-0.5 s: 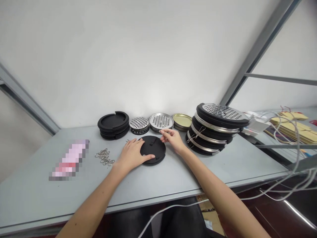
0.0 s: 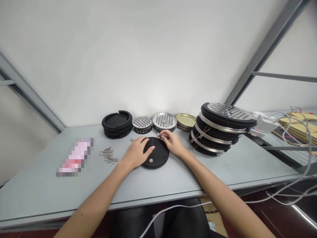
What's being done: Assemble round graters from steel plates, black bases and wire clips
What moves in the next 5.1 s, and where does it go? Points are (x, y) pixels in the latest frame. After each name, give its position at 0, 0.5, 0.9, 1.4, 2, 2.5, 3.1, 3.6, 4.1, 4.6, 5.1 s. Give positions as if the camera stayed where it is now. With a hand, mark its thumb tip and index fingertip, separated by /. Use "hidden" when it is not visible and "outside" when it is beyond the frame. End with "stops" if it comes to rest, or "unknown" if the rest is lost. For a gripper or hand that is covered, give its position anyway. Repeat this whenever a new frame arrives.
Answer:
round grater with black base and perforated steel face: (154, 153) (161, 157) stops
left hand: (153, 146)/(151, 140) (161, 151)/(160, 145) (158, 149)/(157, 138) (157, 149)/(157, 139) (157, 148)/(157, 138) (159, 146)/(156, 142) (159, 143)/(157, 143) stops
right hand: (162, 137)/(159, 135) (161, 138)/(158, 137) (161, 139)/(157, 139) (160, 140)/(156, 139) (161, 140)/(156, 139) (161, 140)/(156, 141) stops

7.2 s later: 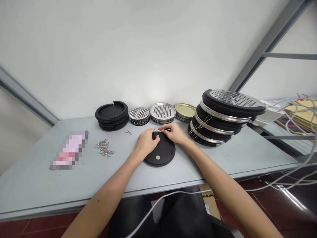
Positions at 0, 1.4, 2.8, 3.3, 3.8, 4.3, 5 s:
round grater with black base and perforated steel face: (159, 149) (150, 143) (155, 136) (147, 133) (145, 133) stops
small wire clip: (158, 130) hidden hidden (163, 146) (162, 138) (159, 135) (158, 137)
left hand: (157, 136)/(156, 129) (147, 160)/(149, 137) (147, 148)/(146, 127) (140, 143)/(138, 138) (140, 135)/(137, 136) (137, 132)/(137, 122) (137, 131)/(137, 123)
right hand: (162, 130)/(158, 131) (158, 129)/(158, 136) (162, 122)/(161, 127) (161, 122)/(160, 139) (162, 127)/(158, 121) (159, 128)/(156, 118) (159, 129)/(156, 119)

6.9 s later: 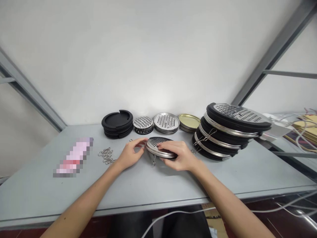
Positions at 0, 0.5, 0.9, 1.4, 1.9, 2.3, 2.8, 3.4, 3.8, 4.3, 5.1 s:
round grater with black base and perforated steel face: (162, 147) (161, 146) (158, 141) (178, 126) (245, 103) (245, 109) (241, 107) (242, 106) (243, 106) (243, 106) (239, 106)
small wire clip: (154, 163) (152, 161) (150, 157) (159, 145) (217, 119) hidden hidden hidden hidden hidden hidden
left hand: (145, 147)/(149, 140) (145, 147)/(149, 141) (142, 143)/(143, 133) (140, 143)/(144, 136) (141, 142)/(146, 141) (143, 144)/(147, 143) (143, 144)/(147, 144) (143, 145)/(147, 145) (143, 145)/(147, 147) (144, 146)/(148, 148) (164, 143)/(164, 133)
right hand: (165, 157)/(157, 149) (164, 155)/(159, 144) (168, 151)/(160, 144) (188, 141)/(180, 138) (251, 112)/(253, 98) (251, 123)/(251, 109) (248, 122)/(250, 107) (251, 119)/(254, 106) (254, 115)/(250, 104) (252, 114)/(248, 105) (233, 114)/(232, 100)

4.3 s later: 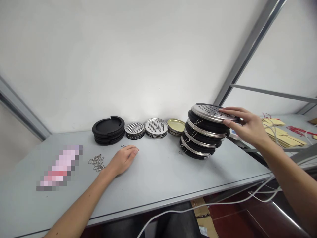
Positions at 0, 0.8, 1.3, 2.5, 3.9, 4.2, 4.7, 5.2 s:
left hand: (136, 150)/(140, 153) (155, 146)/(154, 138) (210, 131)/(192, 111) (225, 133)/(200, 108) (221, 133)/(196, 108) (221, 133)/(196, 108) (180, 144)/(172, 126) (131, 142)/(134, 141)
right hand: (221, 119)/(218, 112) (207, 119)/(208, 108) (209, 121)/(208, 109) (216, 119)/(214, 110) (212, 121)/(214, 109) (212, 121)/(214, 109) (241, 114)/(233, 103) (145, 142)/(143, 133)

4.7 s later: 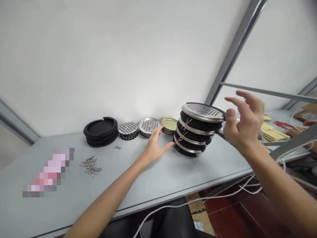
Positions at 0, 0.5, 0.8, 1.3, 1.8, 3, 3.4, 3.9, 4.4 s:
gold round metal plate: (169, 124) (169, 124) (169, 124) (169, 124) (169, 125) (159, 121) (125, 133) (132, 146) (135, 154)
left hand: (171, 142)/(163, 125) (123, 143)/(126, 142) (127, 147)/(131, 145) (129, 149)/(132, 147) (133, 153)/(135, 151) (134, 153)/(136, 151) (112, 143)/(108, 132) (133, 153)/(134, 150) (139, 167)/(140, 169)
right hand: (224, 111)/(218, 100) (138, 142)/(136, 133) (143, 139)/(141, 130) (147, 134)/(146, 132) (157, 126)/(163, 124) (160, 125)/(157, 121) (143, 141)/(135, 139) (142, 144)/(139, 146) (151, 135)/(149, 133)

